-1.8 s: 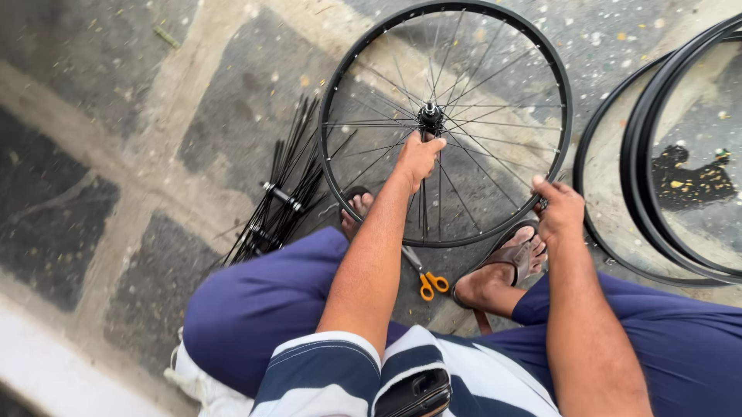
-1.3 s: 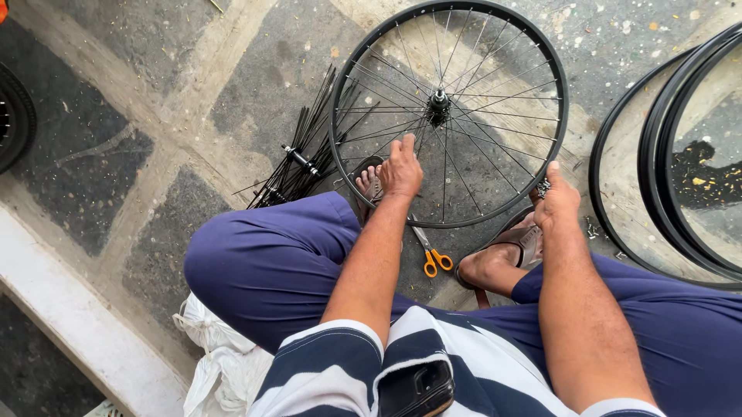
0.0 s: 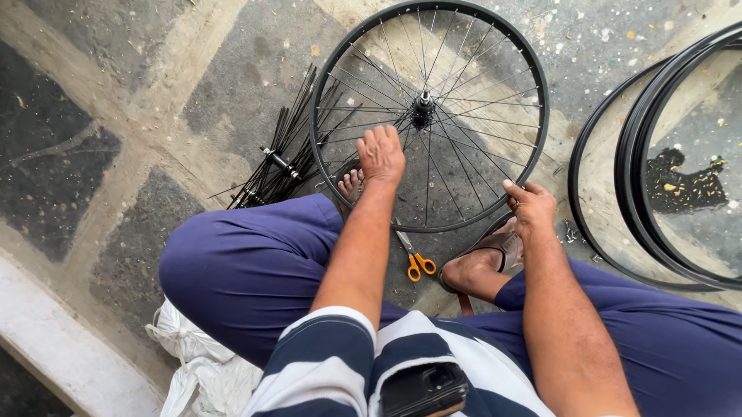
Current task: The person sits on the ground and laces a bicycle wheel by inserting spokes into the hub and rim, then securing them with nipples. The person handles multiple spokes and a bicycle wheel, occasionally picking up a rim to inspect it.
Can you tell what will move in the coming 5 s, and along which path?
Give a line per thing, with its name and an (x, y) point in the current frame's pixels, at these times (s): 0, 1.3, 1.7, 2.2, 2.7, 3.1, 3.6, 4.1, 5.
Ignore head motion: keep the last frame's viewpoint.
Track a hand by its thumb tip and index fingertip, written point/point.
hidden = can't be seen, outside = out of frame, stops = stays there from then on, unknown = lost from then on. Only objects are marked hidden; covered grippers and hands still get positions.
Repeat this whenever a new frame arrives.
left hand: (391, 137)/(389, 136) (464, 201)/(449, 188) (476, 194)/(467, 188) (500, 181)/(486, 170) (499, 179)/(482, 167) (500, 178)/(481, 166) (497, 179)/(479, 168) (495, 172)/(480, 169) (489, 192)/(490, 188)
right hand: (507, 183)/(521, 180) (518, 183)/(520, 179) (521, 185)/(523, 185) (515, 216)/(522, 212) (506, 199)/(516, 196) (498, 199)/(509, 196) (498, 196)/(508, 192) (511, 192)/(518, 190) (503, 199)/(509, 194)

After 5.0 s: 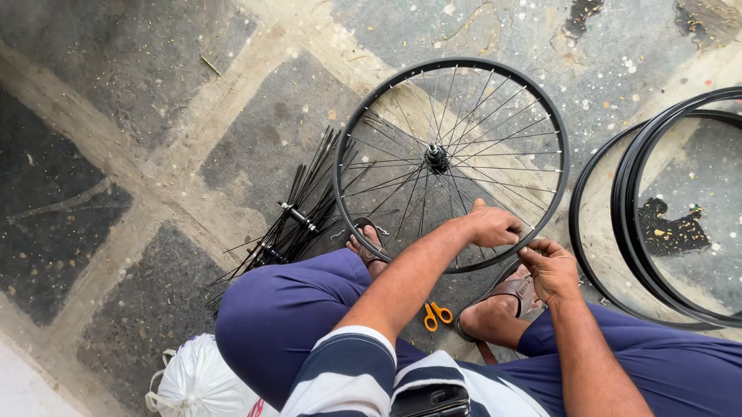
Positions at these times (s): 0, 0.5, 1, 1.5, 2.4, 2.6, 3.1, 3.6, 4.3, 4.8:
left hand: (514, 242)/(514, 238) (512, 238)/(513, 237) (515, 241)/(514, 237) (516, 239)/(518, 236) (516, 237)/(515, 234) (516, 238)/(516, 234) (519, 236)/(509, 236) (472, 215)/(443, 196) (495, 241)/(487, 237) (509, 231)/(501, 223)

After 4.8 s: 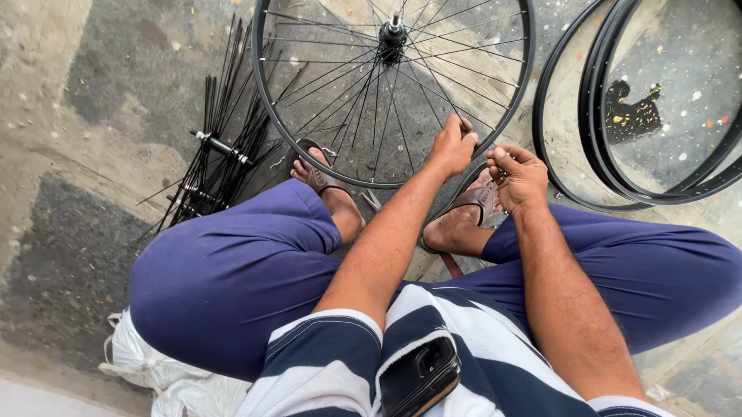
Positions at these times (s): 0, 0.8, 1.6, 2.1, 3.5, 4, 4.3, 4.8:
right hand: (499, 150)/(499, 148) (503, 149)/(492, 147) (492, 149)/(491, 148) (486, 153)/(486, 146) (478, 153)/(479, 144) (477, 154)/(479, 144) stops

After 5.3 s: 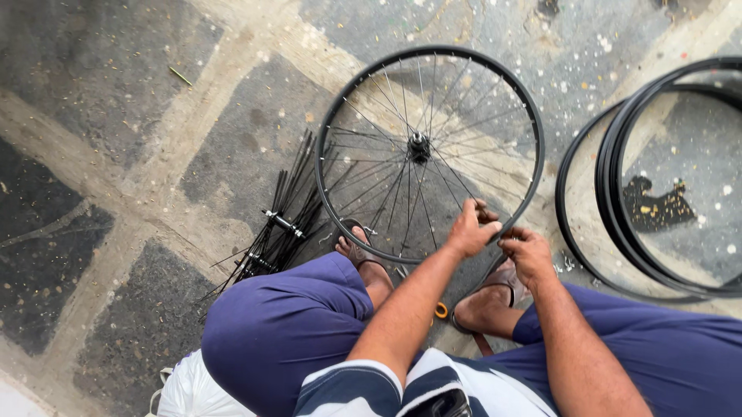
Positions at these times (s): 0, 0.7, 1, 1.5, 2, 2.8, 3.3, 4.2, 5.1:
left hand: (499, 223)/(484, 202) (498, 219)/(485, 203) (486, 205)/(474, 203) (390, 167)/(391, 164) (401, 169)/(400, 170) (428, 193)/(424, 192) (464, 232)/(450, 227) (487, 211)/(480, 213) (486, 217)/(478, 218)
right hand: (502, 243)/(501, 231) (503, 241)/(504, 229) (526, 221)/(512, 233) (508, 220)/(509, 225) (505, 222)/(506, 227) (494, 230)/(504, 230) (512, 219)/(511, 222) (503, 241)/(503, 236) (493, 237)/(496, 231)

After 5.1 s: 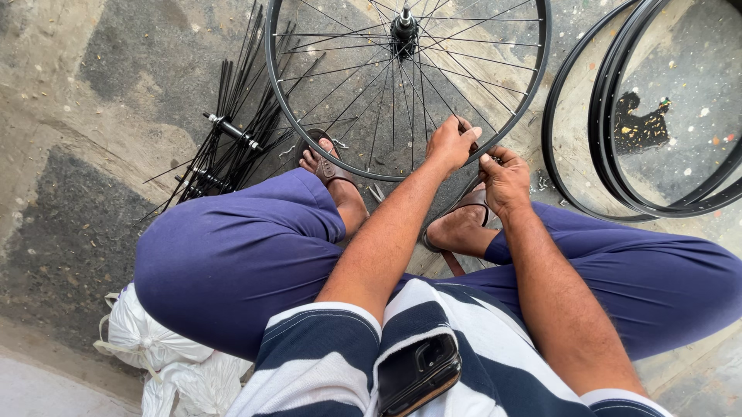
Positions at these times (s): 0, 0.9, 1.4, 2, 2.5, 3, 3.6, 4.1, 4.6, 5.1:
left hand: (478, 132)/(467, 133) (479, 132)/(469, 133) (479, 133)/(470, 134) (476, 133)/(468, 135) (476, 135)/(467, 134) (479, 143)/(463, 123) (477, 142)/(458, 120) (472, 138)/(476, 133) (478, 144)/(477, 142) (483, 143)/(477, 143)

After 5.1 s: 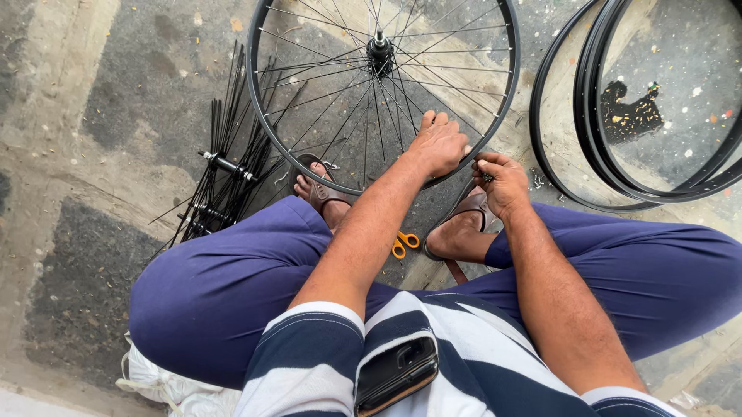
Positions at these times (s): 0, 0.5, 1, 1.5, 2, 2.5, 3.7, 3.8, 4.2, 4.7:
left hand: (466, 150)/(462, 150) (469, 148)/(463, 147) (447, 113)/(436, 95) (437, 157)/(430, 154) (459, 142)/(450, 133) (460, 141)/(452, 133) (464, 146)/(452, 132) (465, 145)/(448, 131) stops

